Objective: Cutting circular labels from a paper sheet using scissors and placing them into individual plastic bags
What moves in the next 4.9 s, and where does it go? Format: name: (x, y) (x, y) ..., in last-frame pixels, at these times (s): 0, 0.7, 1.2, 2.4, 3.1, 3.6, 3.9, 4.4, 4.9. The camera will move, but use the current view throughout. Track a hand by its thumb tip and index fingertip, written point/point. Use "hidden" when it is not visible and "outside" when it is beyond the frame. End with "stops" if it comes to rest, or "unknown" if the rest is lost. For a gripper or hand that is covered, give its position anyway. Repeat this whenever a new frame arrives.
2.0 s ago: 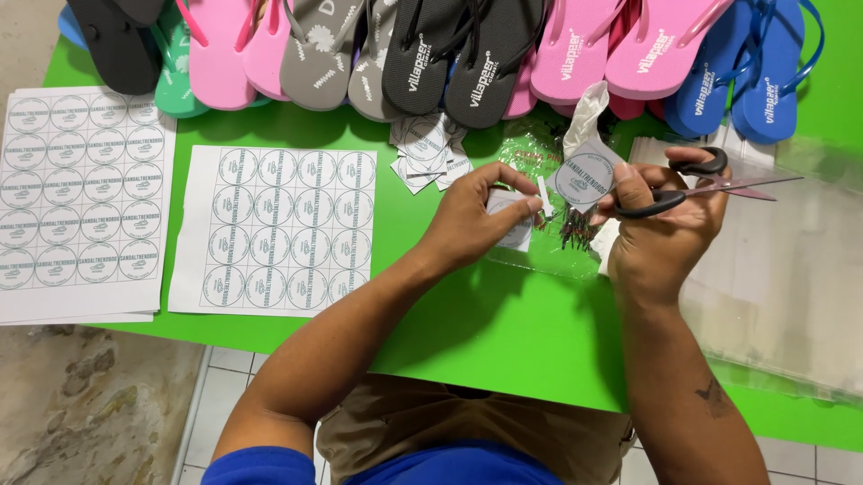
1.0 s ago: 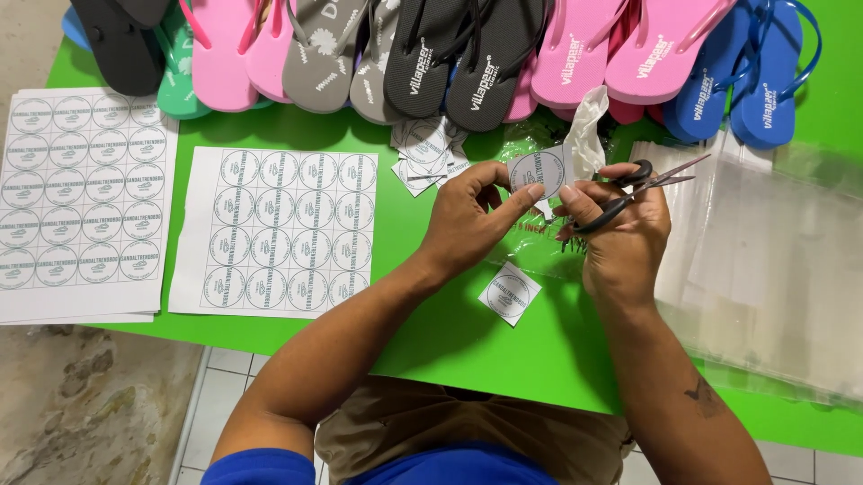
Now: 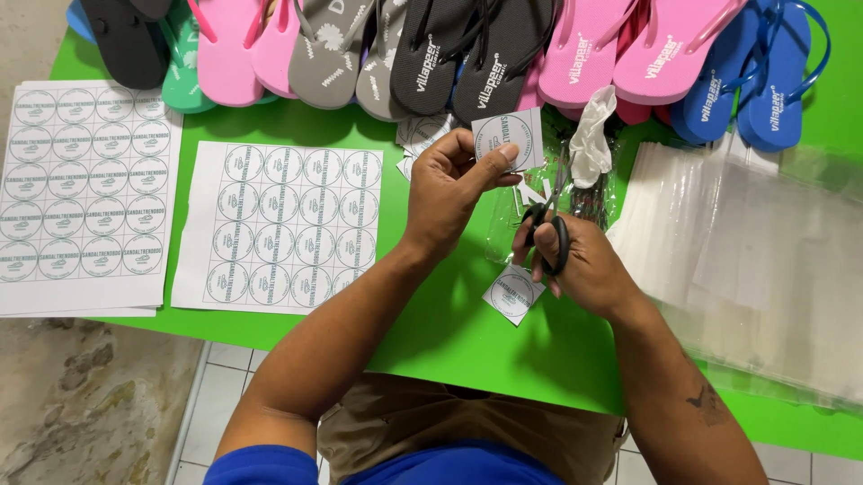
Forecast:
black-handled scissors: (550, 212) (539, 220) (540, 219) (540, 219) (538, 218) (539, 217) (539, 217) (536, 216) (532, 218)
square paper label with round logo: (508, 141) (520, 157) (521, 158) (520, 156) (519, 155) (517, 154) (516, 154) (512, 155) (507, 160)
left hand: (509, 149)/(498, 159) (521, 164)/(506, 174) (521, 165)/(508, 174) (521, 164)/(506, 174) (520, 162)/(505, 171) (519, 162)/(504, 170) (517, 161)/(503, 169) (512, 156)/(501, 157) (516, 157)/(505, 165)
right hand: (539, 217)/(518, 245) (528, 228)/(518, 263) (528, 229)/(518, 264) (524, 227)/(524, 271) (522, 232)/(521, 275) (518, 234)/(520, 277) (516, 234)/(518, 277) (512, 234)/(519, 276) (507, 236)/(517, 276)

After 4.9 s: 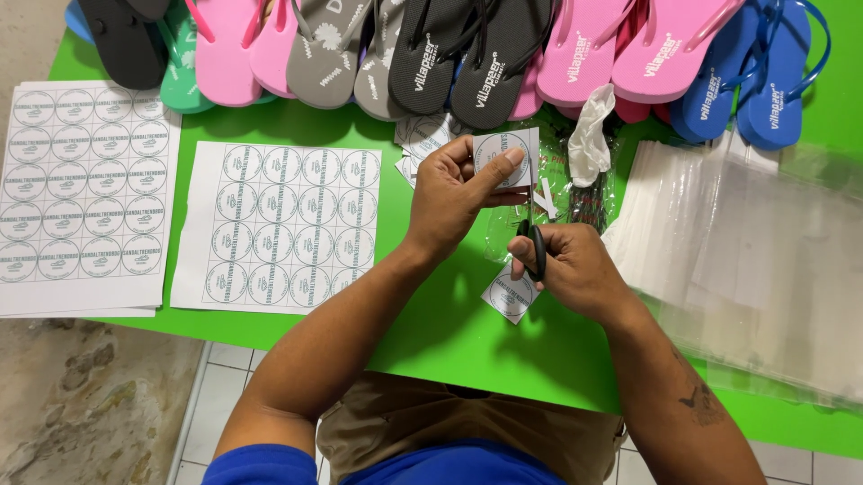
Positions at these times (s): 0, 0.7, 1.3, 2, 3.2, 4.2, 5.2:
square paper label with round logo: (506, 159) (510, 165) (509, 165) (506, 166) (509, 172) (508, 174) (511, 180)

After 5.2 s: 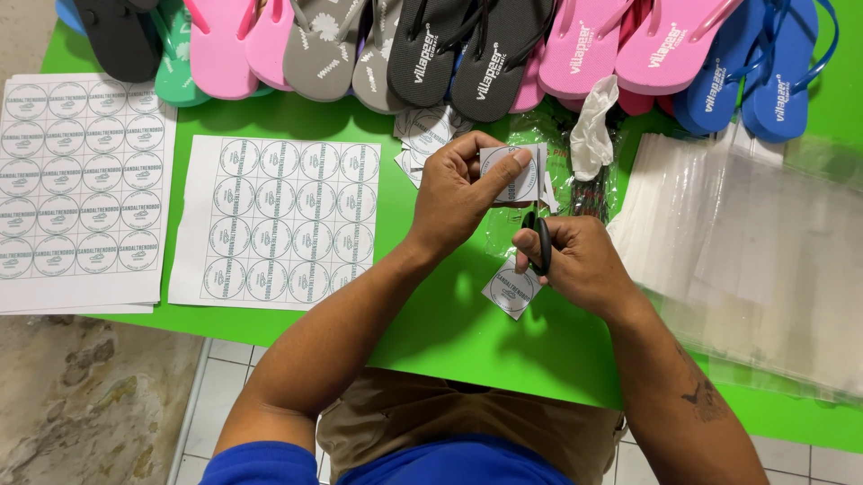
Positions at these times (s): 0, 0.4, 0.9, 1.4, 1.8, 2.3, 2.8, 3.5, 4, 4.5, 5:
black-handled scissors: (537, 210) (537, 209) (537, 209) (535, 210) (537, 211) (539, 211) (538, 210) (545, 204) (572, 187) (569, 188) (619, 174)
square paper label with round logo: (512, 174) (513, 173) (511, 173) (510, 174) (513, 180) (513, 181) (513, 179) (505, 171) (466, 132) (436, 140) (434, 152)
left hand: (523, 157)/(515, 159) (524, 157)/(516, 159) (521, 158)/(513, 162) (523, 154)/(517, 155) (525, 161)/(520, 161) (527, 160)/(522, 159) (524, 162)/(517, 159) (524, 147)/(519, 150) (465, 117)/(473, 106) (439, 137)/(429, 117) (509, 237)/(499, 201)
right hand: (508, 227)/(518, 269) (510, 229)/(518, 269) (509, 228)/(519, 266) (508, 229)/(519, 267) (511, 226)/(519, 266) (511, 225)/(519, 265) (511, 225)/(519, 266) (521, 212)/(523, 263) (549, 195)/(534, 241) (540, 197)/(530, 242) (601, 178)/(564, 219)

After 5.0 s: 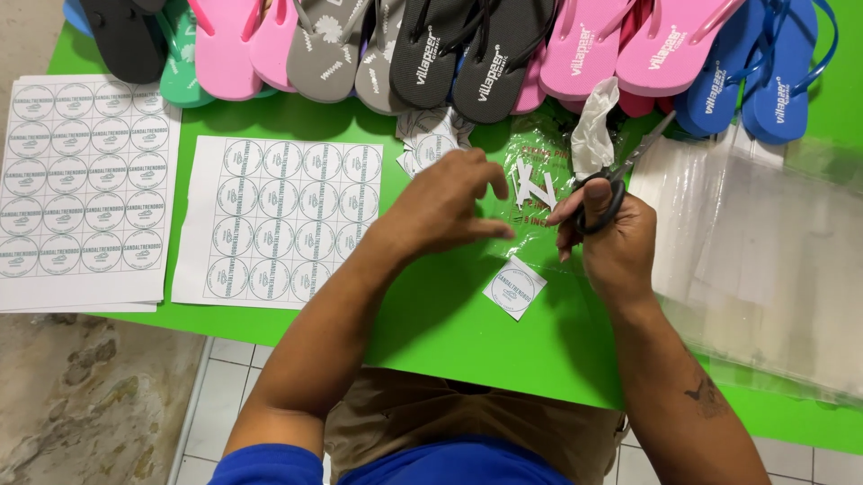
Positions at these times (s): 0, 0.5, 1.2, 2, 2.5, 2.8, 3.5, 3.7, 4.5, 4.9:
black-handled scissors: (618, 175) (628, 173) (638, 172) (656, 183) (643, 187) (642, 187) (636, 189) (636, 191) (537, 215) (536, 217)
square paper label with round logo: (515, 287) (515, 292) (522, 261) (561, 191) (548, 185) (543, 182) (541, 177) (541, 176) (507, 141) (518, 153)
left hand: (509, 237)/(499, 202) (510, 308)/(527, 262) (532, 257)/(534, 236) (546, 215)/(533, 212) (538, 178)/(530, 174) (531, 186)/(524, 189) (541, 182)/(529, 188) (551, 178)/(540, 182) (517, 148)/(509, 153) (526, 161)/(515, 167)
right hand: (600, 179)/(564, 220) (611, 173)/(570, 213) (615, 172)/(576, 208) (584, 173)/(625, 167) (570, 184)/(613, 172) (569, 183)/(613, 171) (566, 185)/(606, 173) (567, 185)/(605, 173) (528, 226)/(513, 259) (523, 226)/(513, 264)

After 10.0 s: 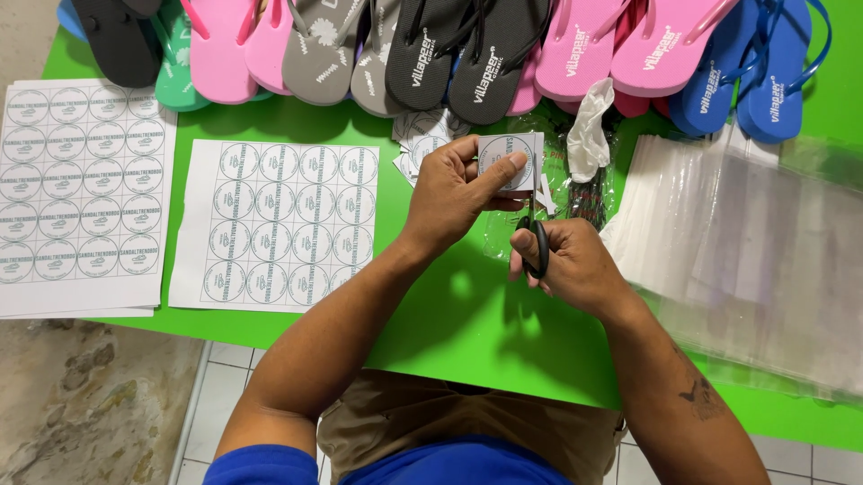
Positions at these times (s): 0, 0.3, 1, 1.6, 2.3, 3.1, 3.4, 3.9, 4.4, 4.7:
square paper label with round logo: (510, 162) (509, 162) (508, 162) (508, 161) (510, 174) (508, 174) (508, 174) (507, 173) (505, 174) (510, 181)

